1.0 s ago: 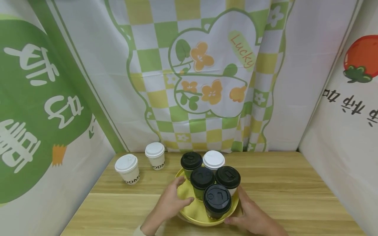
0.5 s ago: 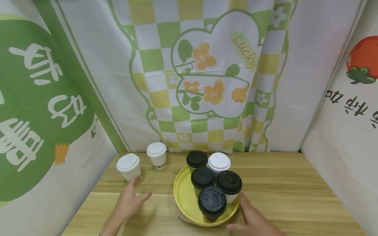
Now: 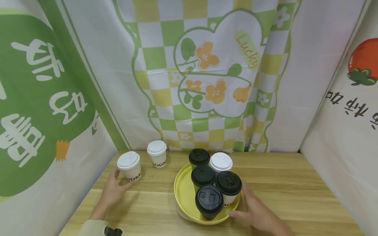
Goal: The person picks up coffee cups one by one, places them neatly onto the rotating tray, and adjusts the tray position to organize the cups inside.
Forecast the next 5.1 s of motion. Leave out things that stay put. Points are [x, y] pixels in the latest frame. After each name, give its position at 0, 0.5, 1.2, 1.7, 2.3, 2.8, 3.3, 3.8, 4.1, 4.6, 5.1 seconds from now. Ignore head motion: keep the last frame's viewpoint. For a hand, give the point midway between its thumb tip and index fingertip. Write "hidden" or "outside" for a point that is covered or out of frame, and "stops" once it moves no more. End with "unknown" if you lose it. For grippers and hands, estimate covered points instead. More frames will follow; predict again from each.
white coffee cup with white lid: [130, 167] [130, 166] [134, 166] [146, 165] [168, 165] [183, 168] [186, 171] [189, 171] [190, 171] [198, 160] [198, 160]
left hand: [124, 173] [125, 166] [128, 165] [140, 165] [162, 165] [175, 168] [177, 170] [178, 172] [174, 173] [149, 166] [148, 157]

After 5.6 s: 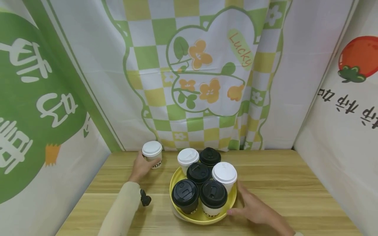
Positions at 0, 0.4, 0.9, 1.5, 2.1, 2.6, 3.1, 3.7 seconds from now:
white coffee cup with white lid: [153, 154] [153, 154] [152, 159] [161, 164] [172, 169] [174, 171] [174, 172] [177, 177]
left hand: [149, 152] [150, 152] [149, 155] [157, 160] [166, 166] [169, 169] [168, 171] [170, 175]

